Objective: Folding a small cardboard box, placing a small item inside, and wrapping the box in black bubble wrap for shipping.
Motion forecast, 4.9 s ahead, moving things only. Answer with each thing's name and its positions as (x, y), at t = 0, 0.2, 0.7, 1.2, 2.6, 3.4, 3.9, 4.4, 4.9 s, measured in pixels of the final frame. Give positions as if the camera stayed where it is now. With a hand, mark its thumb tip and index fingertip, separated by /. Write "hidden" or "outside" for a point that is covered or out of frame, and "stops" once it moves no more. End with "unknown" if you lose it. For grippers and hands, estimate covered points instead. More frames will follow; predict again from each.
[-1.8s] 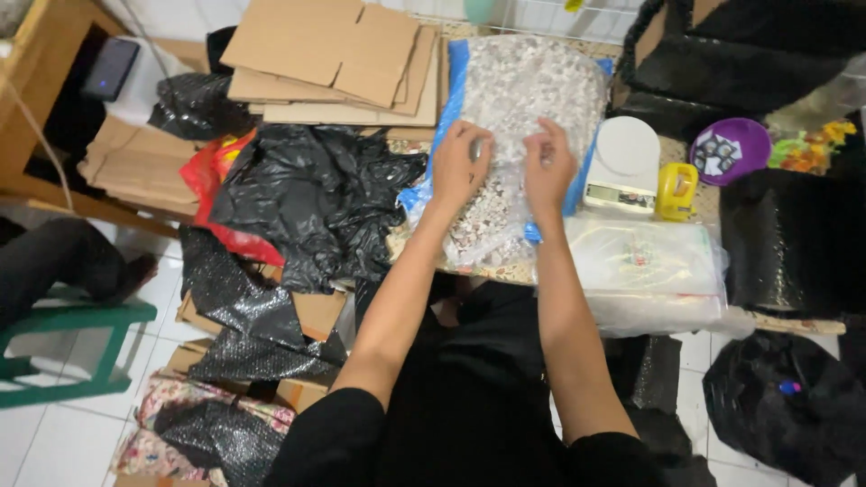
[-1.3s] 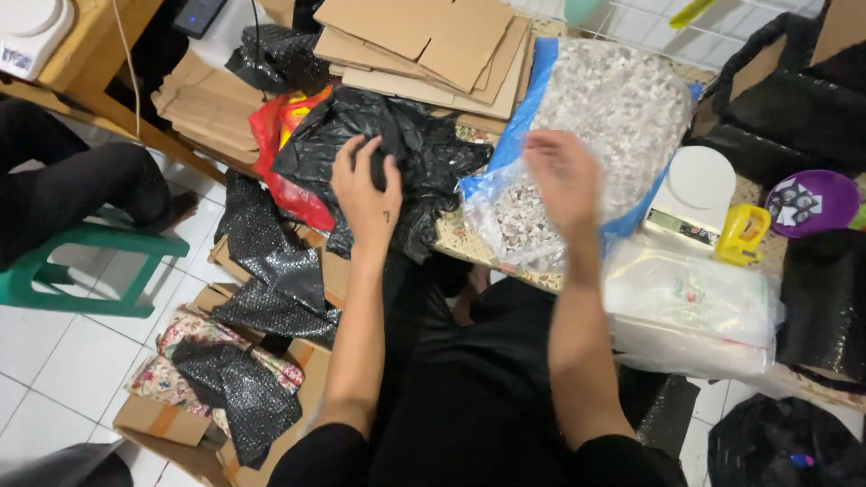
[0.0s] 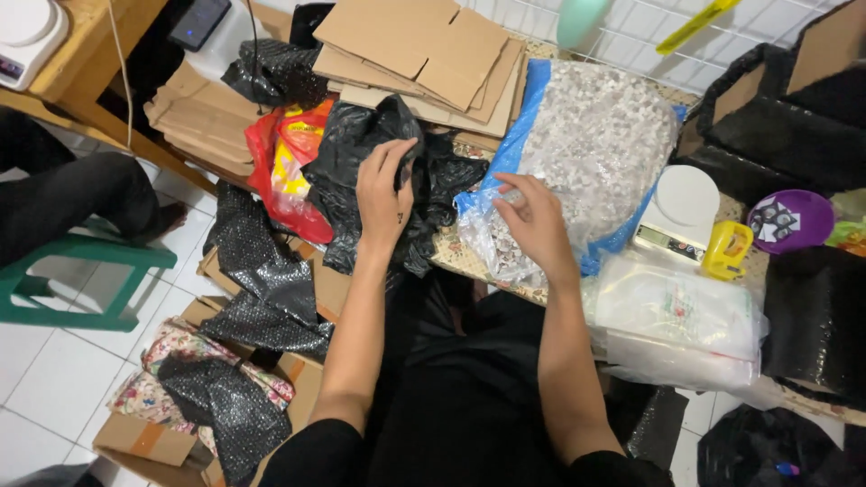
black plastic bag: (376, 156) (439, 140) (548, 159) (558, 176) (564, 205) (568, 206) (541, 192) (543, 189) (487, 155)
left hand: (406, 158)/(415, 141) (430, 158)/(449, 140) (511, 164)/(528, 155) (541, 173)/(545, 167) (539, 169)/(551, 183) (516, 192)/(525, 201) (496, 172)/(510, 179) (503, 168)/(509, 151) (440, 140)/(437, 121)
right hand: (494, 200)/(492, 177) (485, 180)/(497, 135) (551, 172)/(577, 156) (560, 191)/(580, 165) (548, 212)/(581, 165) (631, 216)/(603, 215) (565, 210)/(561, 200) (588, 200)/(600, 190) (566, 187)/(570, 152)

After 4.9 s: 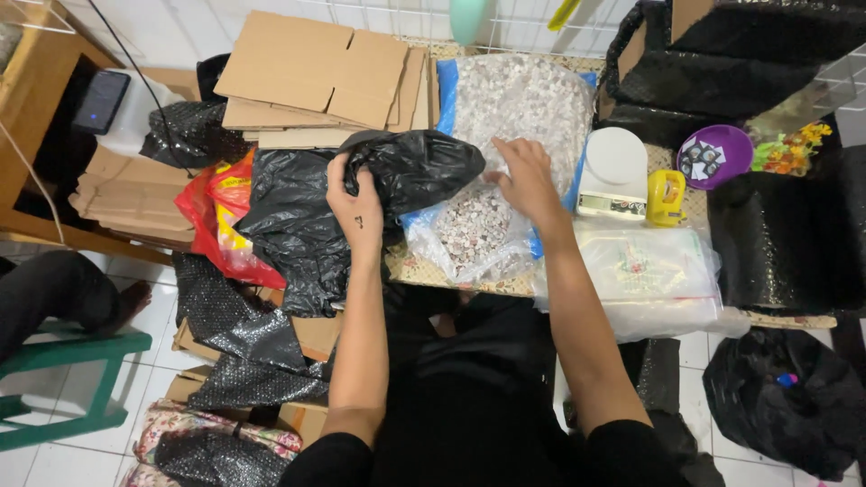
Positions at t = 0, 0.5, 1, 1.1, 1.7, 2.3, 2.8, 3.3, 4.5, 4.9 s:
black plastic bag: (413, 168) (418, 149) (493, 187) (512, 207) (511, 177) (506, 169) (520, 181) (522, 178) (507, 133) (505, 106)
small clear packet of gravel: (495, 165) (504, 176) (629, 142) (599, 138) (493, 182) (503, 192) (507, 186) (492, 187) hidden hidden
left hand: (360, 166)/(352, 148) (373, 161)/(355, 138) (454, 185)/(453, 151) (474, 194)/(480, 163) (466, 186)/(481, 158) (470, 175)/(485, 164) (511, 207)/(519, 195) (473, 200)/(467, 160) (474, 148)/(468, 117) (501, 122)/(480, 110)
right hand: (499, 177)/(494, 144) (492, 194)/(503, 167) (602, 144)/(640, 122) (568, 152)/(598, 126) (497, 195)/(499, 175) (539, 174)/(554, 153) (555, 182)/(558, 159) (594, 181)/(594, 178) (533, 165)/(541, 129) (558, 118)/(577, 90)

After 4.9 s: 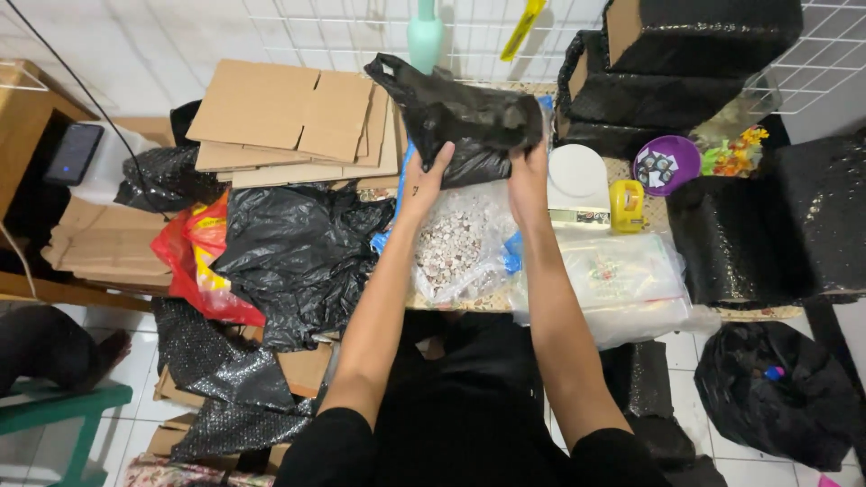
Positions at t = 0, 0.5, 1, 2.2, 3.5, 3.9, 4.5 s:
black plastic bag: (463, 124) (477, 136) (469, 140) (427, 131) (442, 140) (438, 138) (463, 111)
left hand: (459, 139)/(441, 130) (435, 152)/(442, 146) (477, 177)/(457, 147) (430, 137)/(412, 143) (465, 133)/(438, 123) (408, 73)/(391, 59) (469, 169)/(455, 147)
right hand: (513, 133)/(529, 106) (518, 149)/(508, 146) (511, 150)/(514, 140) (498, 152)/(508, 138) (442, 192)/(459, 163) (448, 183)/(451, 169) (463, 162)/(475, 152)

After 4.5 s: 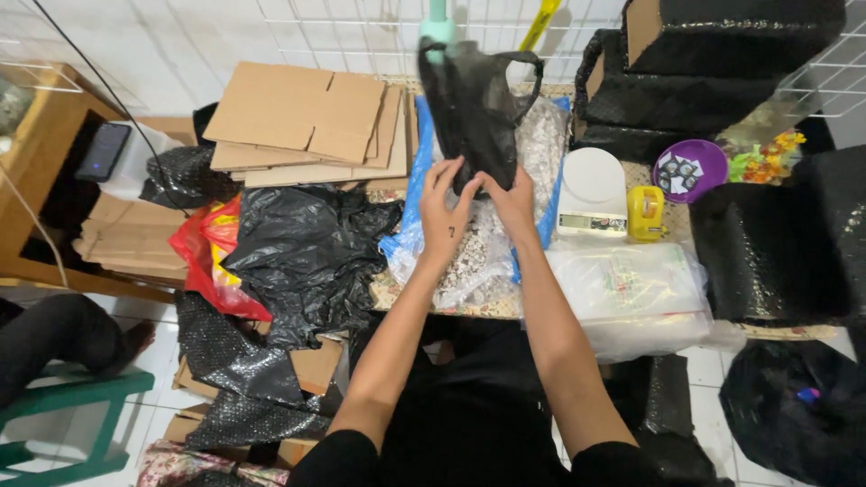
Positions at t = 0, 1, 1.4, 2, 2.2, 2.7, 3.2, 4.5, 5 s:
black plastic bag: (474, 119) (481, 132) (470, 154) (457, 136) (467, 149) (494, 174) (486, 163) (477, 164) (477, 161)
left hand: (478, 179)/(464, 155) (501, 157)/(439, 110) (460, 125)/(461, 138) (376, 100)/(356, 80) (441, 141)/(474, 113) (508, 198)/(497, 161) (485, 157)/(485, 144) (470, 165)/(448, 146) (465, 158)/(454, 139)
right hand: (473, 171)/(485, 161) (468, 190)/(476, 188) (453, 187)/(468, 190) (471, 180)/(475, 171) (468, 182)/(473, 175) (518, 160)/(508, 149) (516, 161)/(515, 144) (493, 168)/(514, 137) (490, 172)/(508, 156)

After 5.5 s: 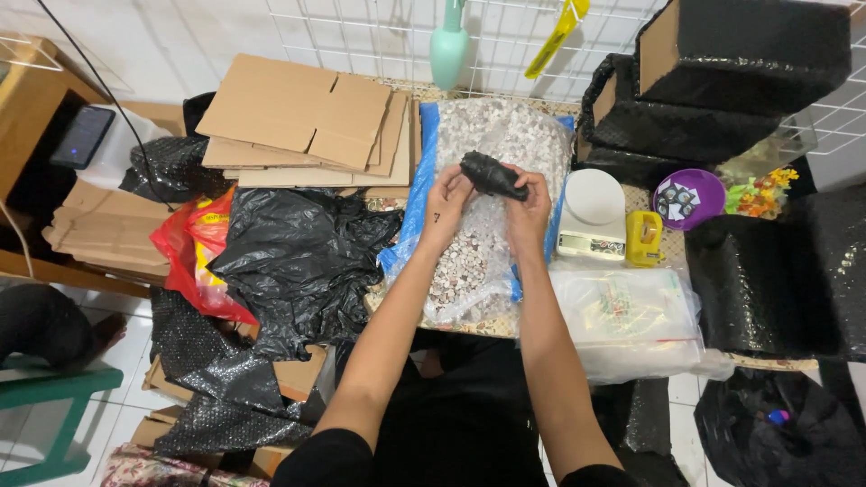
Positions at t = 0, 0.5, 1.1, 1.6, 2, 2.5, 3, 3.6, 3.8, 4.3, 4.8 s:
black plastic bag: (494, 176) (473, 174) (472, 171) (476, 185) (473, 196) (486, 193) (484, 185) (477, 192) (483, 192) (478, 195) (455, 200)
left hand: (470, 175)/(468, 163) (469, 176)/(454, 159) (470, 178)/(444, 147) (464, 177)/(458, 179) (461, 177)/(461, 176) (463, 176)/(475, 177) (476, 185)/(456, 163) (463, 200)/(474, 172) (467, 201)/(476, 173) (469, 204)/(470, 174) (397, 198)/(403, 182)
right hand: (500, 183)/(520, 189) (505, 185)/(494, 182) (486, 185)/(494, 169) (492, 185)/(493, 171) (492, 190)/(483, 178) (501, 182)/(500, 172) (504, 180)/(509, 169) (490, 182)/(495, 191) (492, 182)/(493, 188) (488, 185)/(490, 186) (457, 205)/(448, 196)

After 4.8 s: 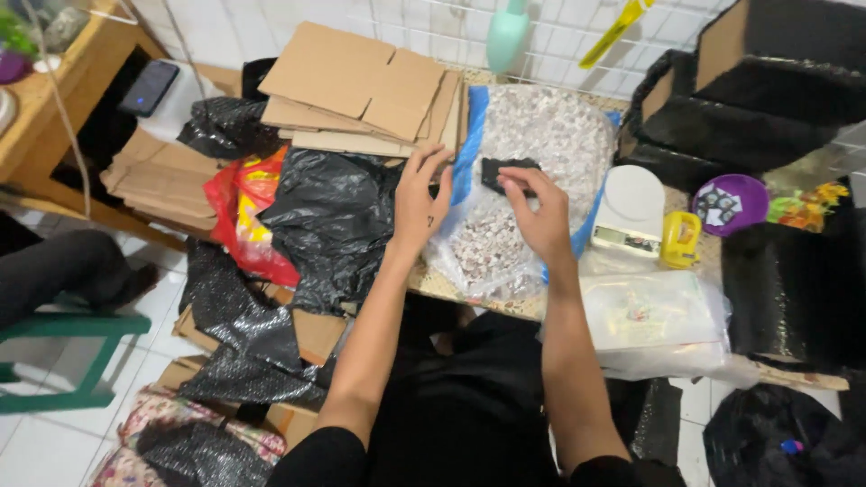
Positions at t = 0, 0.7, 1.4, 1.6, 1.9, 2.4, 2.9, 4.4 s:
small folding cardboard box: (352, 80) (352, 80) (358, 89) (354, 79) (353, 84) (357, 78) (389, 91) (514, 170)
stack of flattened cardboard boxes: (355, 133) (355, 133) (355, 133) (355, 133) (337, 135) (352, 130) (363, 131) (369, 101)
left hand: (448, 168)/(455, 153) (420, 145)/(408, 127) (420, 139)/(414, 138) (424, 137)/(418, 140) (376, 124)/(354, 95) (324, 100)/(264, 96) (283, 95)/(267, 94) (464, 207)/(486, 201)
right hand: (506, 180)/(499, 171) (572, 171)/(567, 176) (504, 168)/(500, 154) (452, 152)/(452, 137) (409, 150)/(409, 124) (405, 135)/(397, 114) (453, 137)/(444, 122) (576, 199)/(569, 180)

